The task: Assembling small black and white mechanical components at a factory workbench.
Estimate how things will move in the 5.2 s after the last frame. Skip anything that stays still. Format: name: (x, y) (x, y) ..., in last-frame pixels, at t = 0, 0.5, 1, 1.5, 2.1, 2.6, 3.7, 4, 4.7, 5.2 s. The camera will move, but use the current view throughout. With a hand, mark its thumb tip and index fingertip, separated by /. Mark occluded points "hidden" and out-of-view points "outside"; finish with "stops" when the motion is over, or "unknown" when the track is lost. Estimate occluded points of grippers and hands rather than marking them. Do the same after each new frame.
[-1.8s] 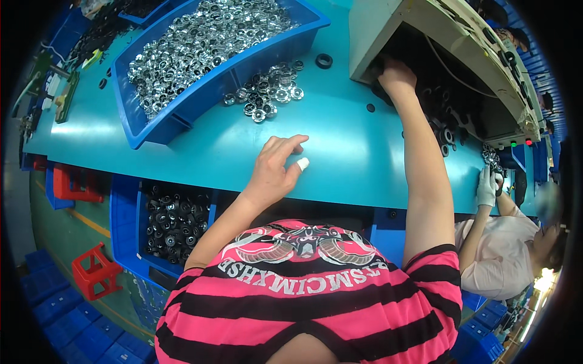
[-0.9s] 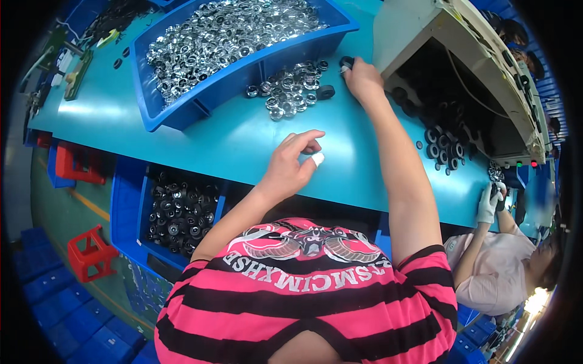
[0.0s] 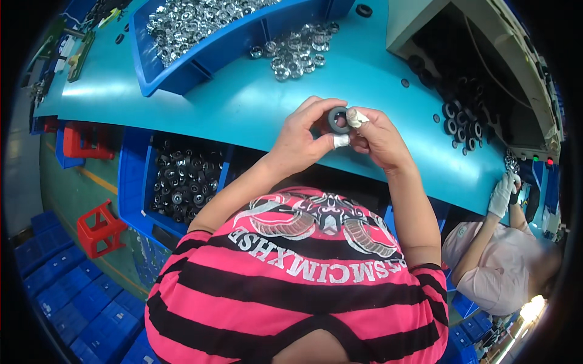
black rubber tire: (340, 120) (353, 132) (355, 134) (355, 127) (352, 126) (352, 126) (351, 122) (340, 123) (352, 121) (352, 116)
chrome wheel hub: hidden hidden (379, 152) (388, 132) (375, 128) (383, 129) (350, 131) (337, 128) (350, 125) (350, 119)
left hand: (342, 140)/(342, 104) (352, 152)/(355, 117) (352, 147)/(358, 117) (332, 119)/(362, 122) (332, 122)/(358, 117) (332, 121)/(357, 116) (353, 133)/(358, 115) (340, 129)/(347, 118) (352, 125)/(360, 112) (354, 118)/(361, 107)
right hand: (352, 110)/(337, 121) (362, 149)/(353, 136) (361, 149)/(355, 140) (388, 136)/(382, 116) (372, 142)/(375, 119) (392, 137)/(380, 113) (361, 142)/(361, 129) (348, 138)/(344, 119) (358, 132)/(357, 114) (358, 133)/(358, 115)

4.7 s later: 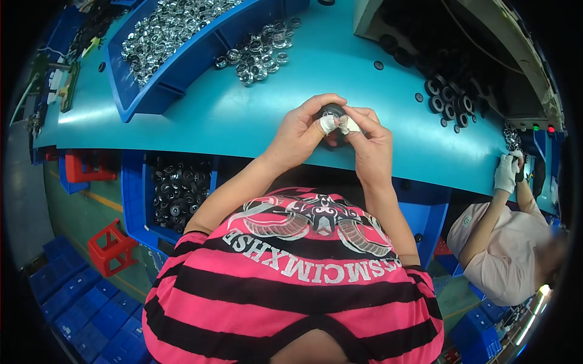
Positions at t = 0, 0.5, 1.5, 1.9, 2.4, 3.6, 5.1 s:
left hand: (334, 119)/(342, 104) (336, 111)/(342, 99) (334, 128)/(345, 101) (336, 128)/(351, 103) (334, 124)/(347, 100) (340, 128)/(338, 98) (344, 131)/(342, 102)

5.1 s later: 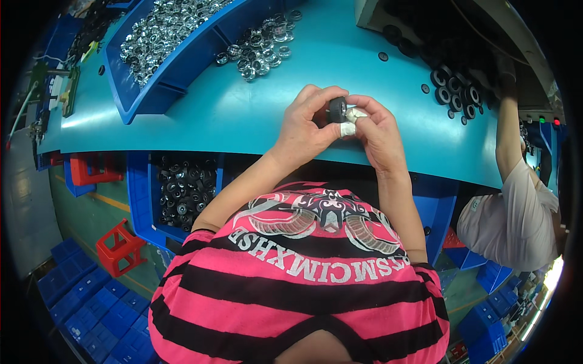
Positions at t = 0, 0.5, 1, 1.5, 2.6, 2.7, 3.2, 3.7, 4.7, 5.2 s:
black rubber tire: (337, 110) (337, 107) (205, 151) hidden hidden hidden hidden hidden hidden hidden
chrome wheel hub: (343, 110) (338, 107) (207, 151) hidden hidden hidden hidden hidden hidden hidden
black rubber tire: (393, 35) (393, 35) (393, 35) (374, 68) (313, 109) (316, 111) (333, 117) (341, 123) (344, 119) (335, 118)
chrome wheel hub: hidden hidden hidden hidden (324, 41) (334, 55) (365, 121) (355, 125) (349, 122) (335, 119)
left hand: (347, 125)/(344, 96) (335, 119)/(338, 95) (214, 159)/(203, 135) (285, 136)/(292, 114) (290, 95)/(324, 89) (294, 96)/(327, 91) (312, 101)/(342, 100) (347, 138)/(343, 107) (343, 128)/(347, 104) (337, 120)/(343, 105)
right hand: (352, 117)/(342, 101) (348, 119)/(343, 104) (383, 65)/(386, 53) (369, 82)/(376, 54) (322, 48)/(321, 36) (334, 63)/(332, 48) (360, 136)/(364, 111) (349, 138)/(354, 117) (354, 136)/(356, 117) (344, 138)/(343, 110)

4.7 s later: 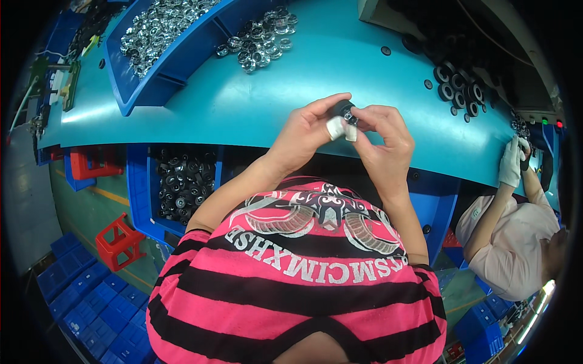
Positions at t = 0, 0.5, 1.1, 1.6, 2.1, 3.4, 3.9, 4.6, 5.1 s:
black rubber tire: (344, 112) (335, 111) (337, 109) (341, 106) (343, 96) (349, 105) (343, 100) (339, 102) (337, 100)
chrome wheel hub: (350, 116) (335, 113) (337, 111) (340, 107) (344, 97) (349, 107) (344, 102) (340, 103) (338, 100)
left hand: (344, 122)/(348, 98) (337, 113)/(344, 98) (341, 113)/(345, 97) (343, 107)/(349, 96) (345, 104)/(348, 86) (340, 120)/(352, 88) (344, 111)/(348, 88) (341, 106)/(348, 91) (342, 112)/(346, 88)
right hand: (355, 130)/(357, 110) (344, 133)/(344, 104) (342, 130)/(344, 103) (345, 126)/(346, 99) (354, 111)/(352, 90) (348, 111)/(346, 99) (354, 107)/(350, 93) stops

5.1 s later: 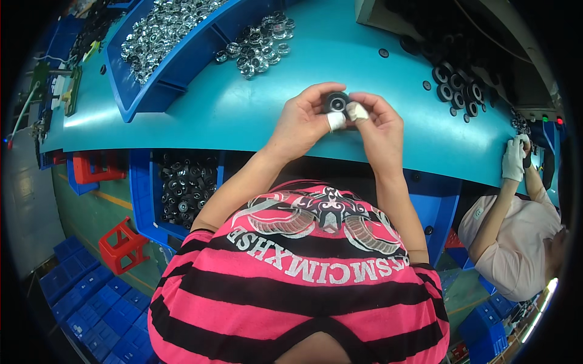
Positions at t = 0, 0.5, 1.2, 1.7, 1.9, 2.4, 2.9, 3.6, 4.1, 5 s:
black rubber tire: (336, 104) (349, 113) (342, 108) (341, 113) (343, 115) (182, 191) hidden hidden hidden hidden
chrome wheel hub: (337, 104) (351, 113) (348, 108) (342, 113) (344, 115) hidden hidden hidden hidden hidden
black rubber tire: (409, 45) (409, 45) (409, 45) (409, 45) (409, 45) (414, 45) (376, 72) (298, 111) (303, 114) (319, 115)
left hand: (342, 116)/(345, 91) (336, 125)/(352, 96) (347, 126)/(344, 94) (342, 128)/(349, 99) (344, 130)/(349, 102) (188, 199)/(178, 179) (322, 130)/(331, 106) (282, 102)/(308, 86) (308, 122)/(307, 88) (323, 132)/(311, 82)
right hand: (350, 110)/(349, 99) (353, 114)/(350, 100) (359, 116)/(352, 102) (351, 122)/(346, 104) (352, 122)/(345, 106) (408, 59)/(415, 47) (371, 88)/(383, 65) (294, 43)/(289, 24) (300, 47)/(301, 33) (339, 123)/(327, 109)

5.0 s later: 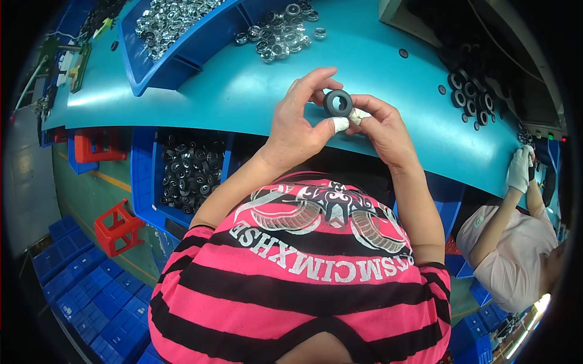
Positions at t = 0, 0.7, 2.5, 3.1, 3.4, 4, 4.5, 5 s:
black rubber tire: (338, 104) (338, 101) (344, 111) (351, 108) (346, 98) (348, 105) stops
chrome wheel hub: hidden hidden hidden hidden (368, 112) (379, 114) (355, 115) (348, 115)
left hand: (338, 123)/(330, 72) (337, 120)/(329, 71) (349, 128)/(345, 98) (350, 125)/(346, 93) (339, 112)/(348, 86) (337, 121)/(349, 91) (344, 127)/(353, 96) (351, 118)/(355, 97)
right hand: (354, 116)/(343, 102) (353, 117)/(342, 102) (362, 118)/(347, 105) (365, 119)/(351, 102) (365, 125)/(366, 98) (373, 127)/(383, 102) (354, 128)/(361, 108) (357, 128)/(358, 110)

